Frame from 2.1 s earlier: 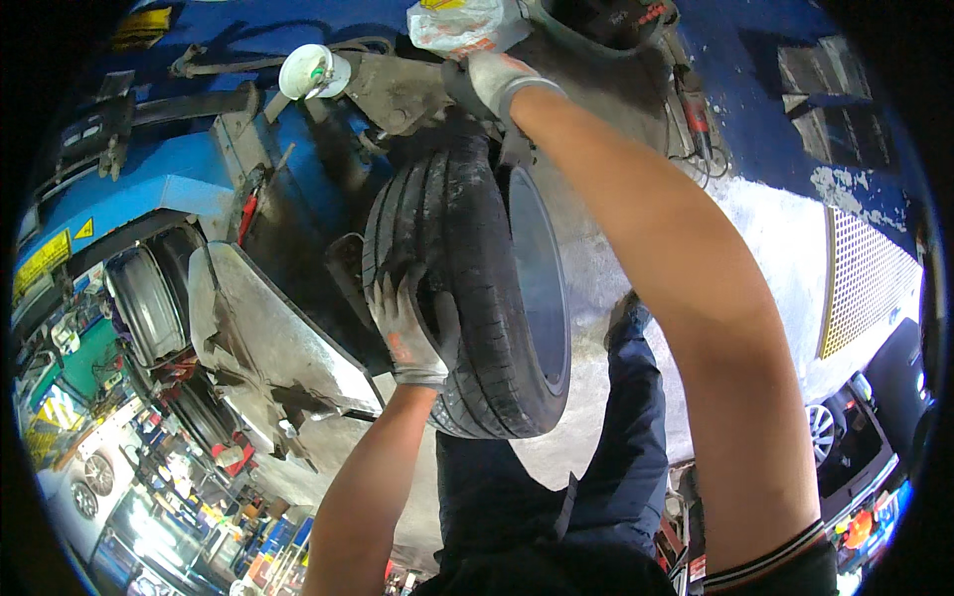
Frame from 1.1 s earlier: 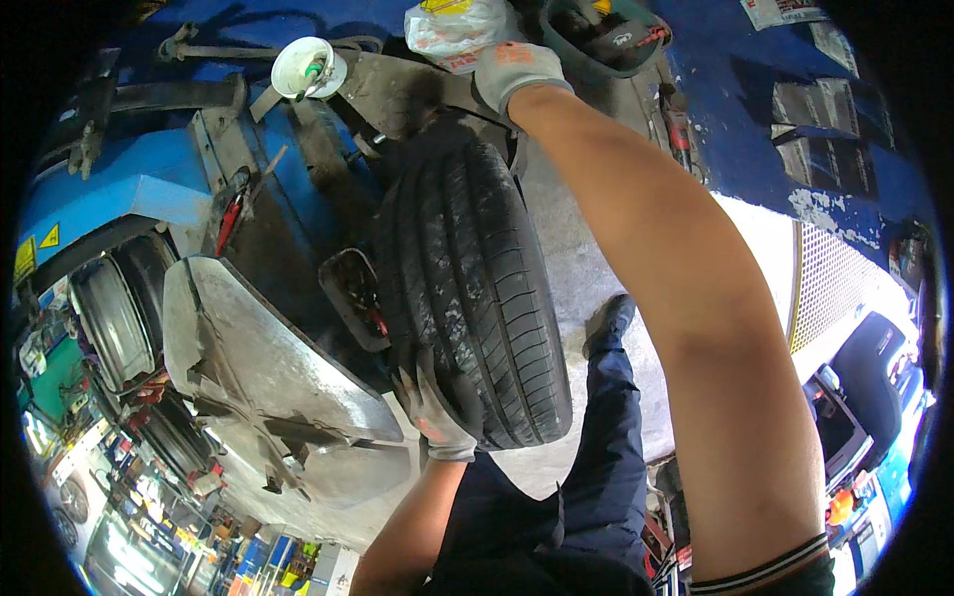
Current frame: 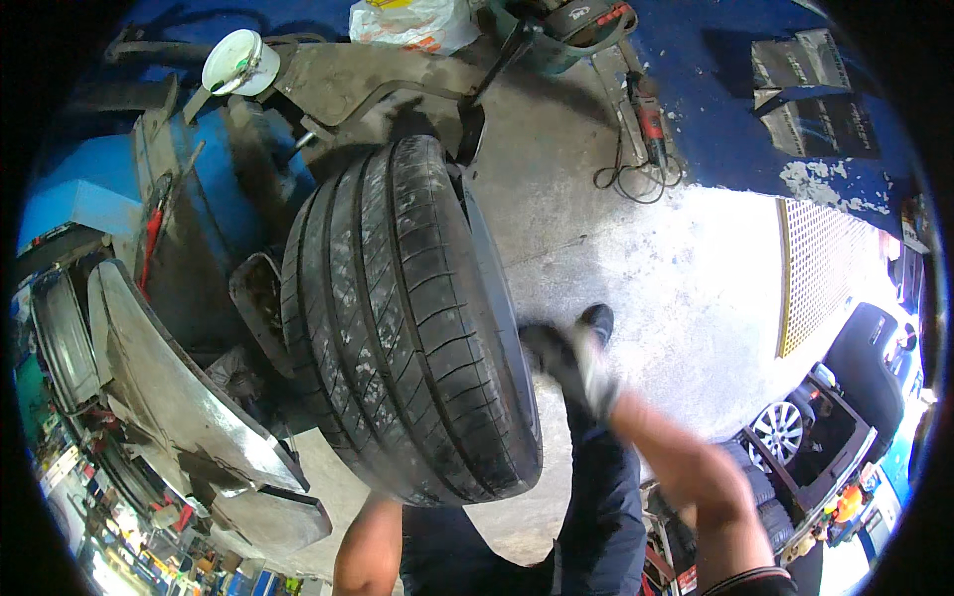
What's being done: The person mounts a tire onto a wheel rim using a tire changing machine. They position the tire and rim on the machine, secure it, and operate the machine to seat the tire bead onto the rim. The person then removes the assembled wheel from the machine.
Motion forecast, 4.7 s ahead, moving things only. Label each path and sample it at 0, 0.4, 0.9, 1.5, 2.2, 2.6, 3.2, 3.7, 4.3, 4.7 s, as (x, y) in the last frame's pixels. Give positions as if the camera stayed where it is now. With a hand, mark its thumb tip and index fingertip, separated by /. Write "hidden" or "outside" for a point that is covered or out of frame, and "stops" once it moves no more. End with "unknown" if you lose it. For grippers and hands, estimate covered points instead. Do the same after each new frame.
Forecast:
black tire on gray alloy rim: (410, 317) (411, 322) (450, 332) (434, 302) (432, 301) (430, 317) (419, 319) (418, 309) (420, 319) (415, 319)
bead breaker arm with handle and blade: (470, 104) (470, 104) (470, 104) (461, 95) (430, 97) (449, 106) (431, 103) (443, 89) (468, 97) (482, 92)
left hand: (388, 403)/(400, 389) (381, 439)/(393, 418) (426, 415)/(370, 373) (429, 373)/(379, 318) (438, 378)/(385, 319) (421, 391)/(376, 336) (423, 394)/(380, 351) (429, 385)/(389, 345) (365, 442)/(347, 417) (398, 408)/(408, 392)
right hand: (533, 331)/(527, 323) (536, 408)/(514, 406) (492, 231)/(487, 222) outside/(433, 8) outside/(405, 8) (423, 2)/(423, 28) (417, 62)/(426, 65) (450, 30)/(452, 44) (516, 28)/(527, 28) (540, 331)/(523, 337)

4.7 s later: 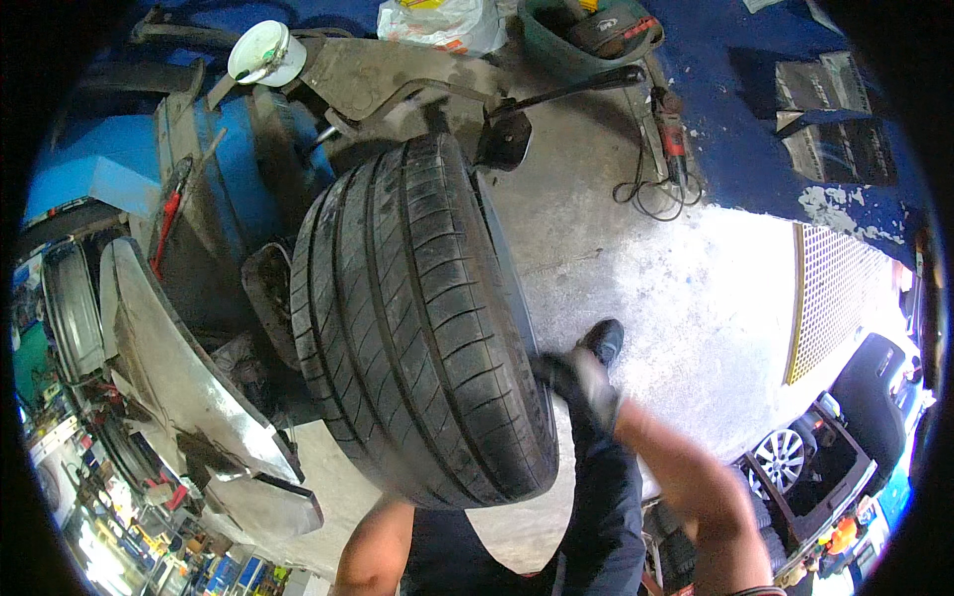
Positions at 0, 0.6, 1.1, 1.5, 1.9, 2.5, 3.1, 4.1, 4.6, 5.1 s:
black tire on gray alloy rim: (425, 320) (419, 319) (452, 340) (444, 303) (440, 297) (436, 304) (438, 311) (423, 327) (411, 329) (415, 315)
bead breaker arm with handle and blade: (495, 110) (495, 110) (495, 110) (512, 85) (495, 86) (480, 96) (461, 99) (428, 122) (418, 108) (454, 95)
left hand: (402, 408)/(413, 393) (394, 432)/(407, 413) (409, 432)/(357, 394) (409, 370)/(356, 305) (430, 382)/(380, 325) (432, 387)/(386, 333) (425, 393)/(381, 333) (416, 414)/(371, 356) (410, 401)/(383, 355) (414, 391)/(395, 347)
right hand: (550, 342)/(531, 346) (543, 408)/(525, 425) (482, 235)/(472, 256) (600, 7)/(567, 8) outside/(487, 13) outside/(454, 17) outside/(443, 21) (395, 72)/(405, 74) (422, 69)/(429, 74) (456, 40)/(461, 50)

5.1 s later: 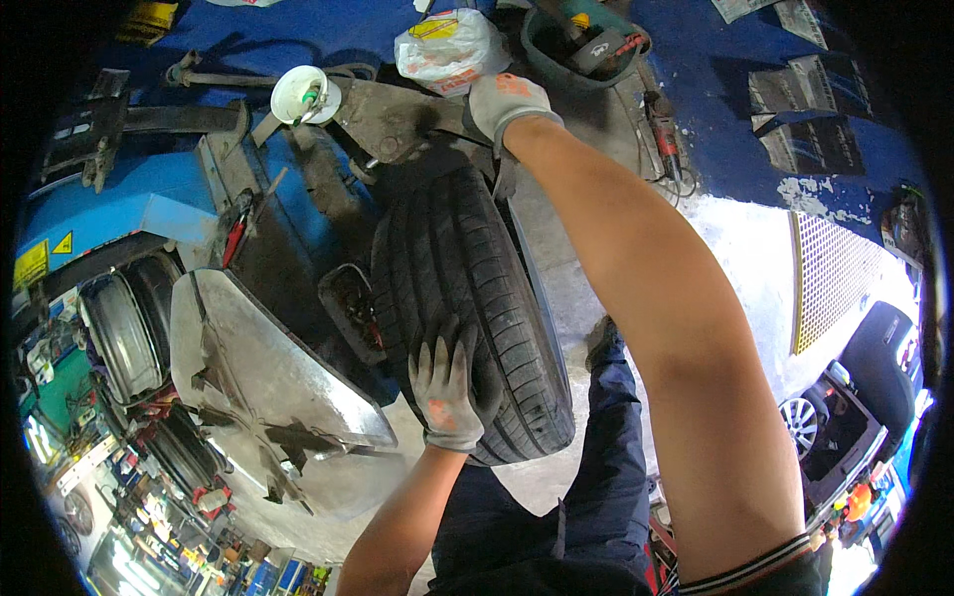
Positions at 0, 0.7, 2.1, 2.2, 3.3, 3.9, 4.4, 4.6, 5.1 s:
black tire on gray alloy rim: (473, 313) (473, 315) (497, 318) (495, 315) (486, 305) (488, 311) (485, 317) (481, 319) (473, 328)
bead breaker arm with handle and blade: (481, 134) (518, 137) (538, 123) (538, 123) (505, 133) (495, 140) (475, 149) (471, 150) (458, 164)
left hand: (475, 369)/(459, 338) (455, 407)/(422, 388) (502, 394)/(465, 360) (502, 388)/(464, 353) (493, 373)/(460, 336) (486, 374)/(455, 341) (484, 384)/(451, 346) (478, 391)/(444, 350) (475, 399)/(436, 361)
right hand: (482, 93)/(484, 97) (590, 90)/(585, 90) (622, 126)/(588, 117) (636, 93)/(601, 88) (463, 56)/(468, 65) (466, 72)/(470, 82) (449, 102)/(457, 101) (447, 108)/(447, 109) (426, 141)/(436, 138)

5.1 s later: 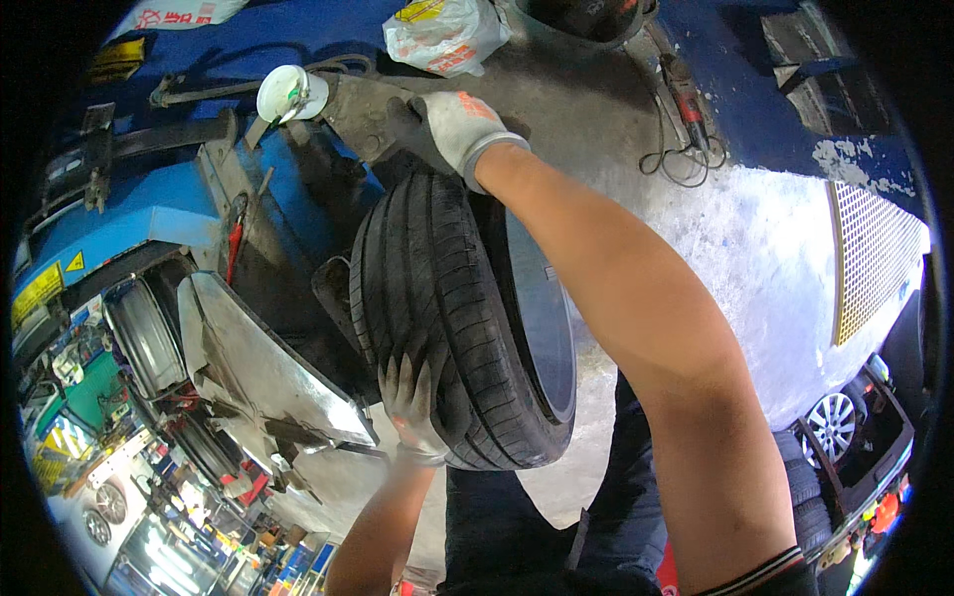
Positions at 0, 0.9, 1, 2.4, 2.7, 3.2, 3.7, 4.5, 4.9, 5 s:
black tire on gray alloy rim: (464, 319) (468, 307) (467, 307) (542, 409) (587, 410) (632, 388) (646, 377) (641, 391) (621, 434) (576, 486)
bead breaker arm with handle and blade: (447, 143) (487, 112) (488, 110) (505, 133) (505, 133) (505, 133) (505, 133) (505, 133) hidden hidden
left hand: (465, 396)/(425, 355) (470, 366)/(436, 333) (469, 363)/(433, 331) (597, 460)/(601, 437) (603, 462)/(600, 444) (594, 472)/(590, 457) (602, 477)/(591, 464) (609, 465)/(611, 448) (582, 456)/(585, 438) (556, 470)/(561, 451)
right hand: (398, 122)/(415, 119) (440, 51)/(448, 56) (439, 52)/(447, 56) (441, 350)/(439, 350) (632, 426)/(616, 416) (676, 301)/(670, 307) (718, 296)/(703, 297) (647, 341)/(632, 316) (722, 483)/(706, 428) outside/(672, 574)

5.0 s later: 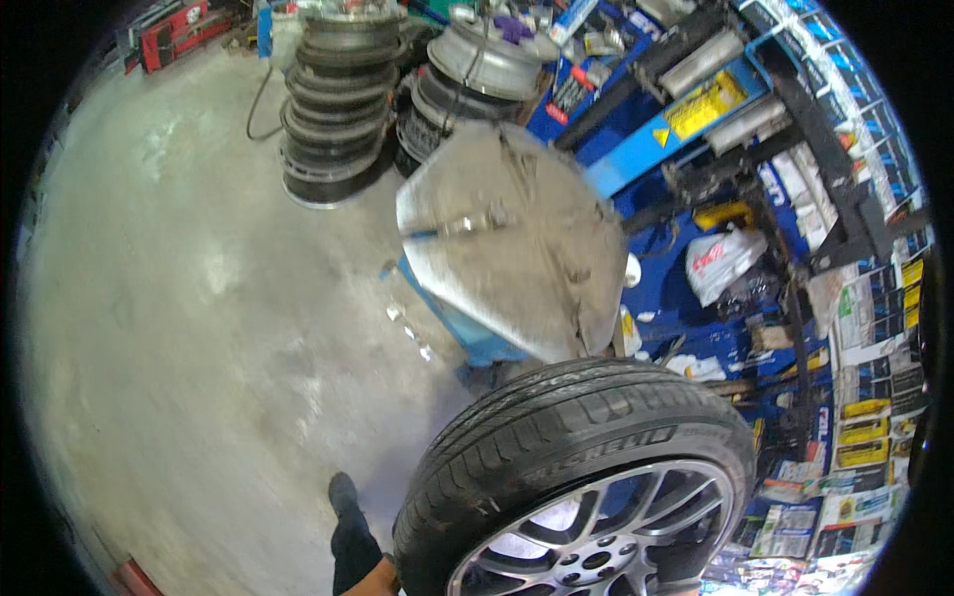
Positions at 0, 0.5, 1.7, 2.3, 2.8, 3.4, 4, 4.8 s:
black tire on gray alloy rim: (575, 492) (559, 232) (561, 190) (563, 191) (533, 234) (574, 182) (571, 188) (571, 175)
left hand: (403, 506)/(421, 498) (387, 338)/(407, 339) (516, 82)/(504, 71) (519, 77)/(508, 72) unknown
right hand: (710, 510)/(691, 489) (687, 184)/(665, 177) (683, 354)/(658, 367) (677, 346)/(666, 378) (682, 336)/(674, 367) (688, 327)/(680, 360) (682, 343)/(672, 372) (692, 333)/(673, 364)

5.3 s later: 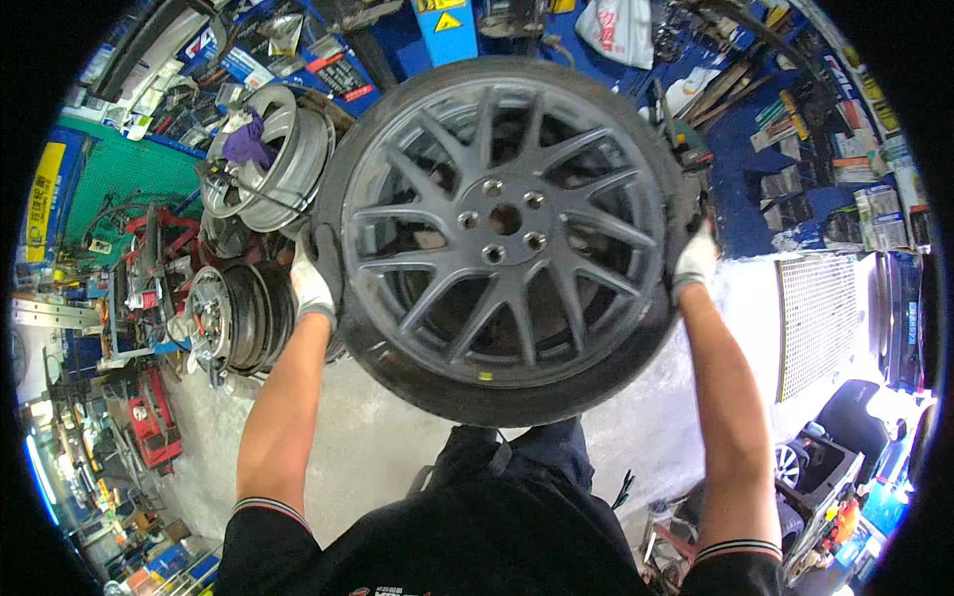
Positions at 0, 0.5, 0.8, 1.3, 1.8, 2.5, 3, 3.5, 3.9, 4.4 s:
black tire on gray alloy rim: (499, 238) (531, 237) (577, 237) (563, 235) (538, 242) (514, 251) (522, 243) (544, 230) (560, 235) (567, 231)
flat steel tire lever: hidden hidden (616, 289) (574, 287) (727, 368) (760, 378) (746, 306) (650, 302) (686, 302) (775, 256)
left hand: (323, 230)/(313, 226) (521, 324)/(517, 287) (637, 382)/(641, 349) (628, 419)/(634, 388) (650, 364)/(653, 332) (669, 356)/(665, 321) (660, 360)/(667, 330) (645, 368)/(648, 340) (619, 366)/(624, 341) (667, 324)/(672, 297)
right hand: (703, 220)/(697, 223) (664, 215)/(656, 207) (650, 294)/(648, 293) (578, 300)/(576, 304) (748, 421)/(736, 426) (791, 424)/(801, 420) (785, 342)/(803, 342) (689, 329)/(695, 325) (730, 336)/(733, 328) (806, 281)/(810, 265)

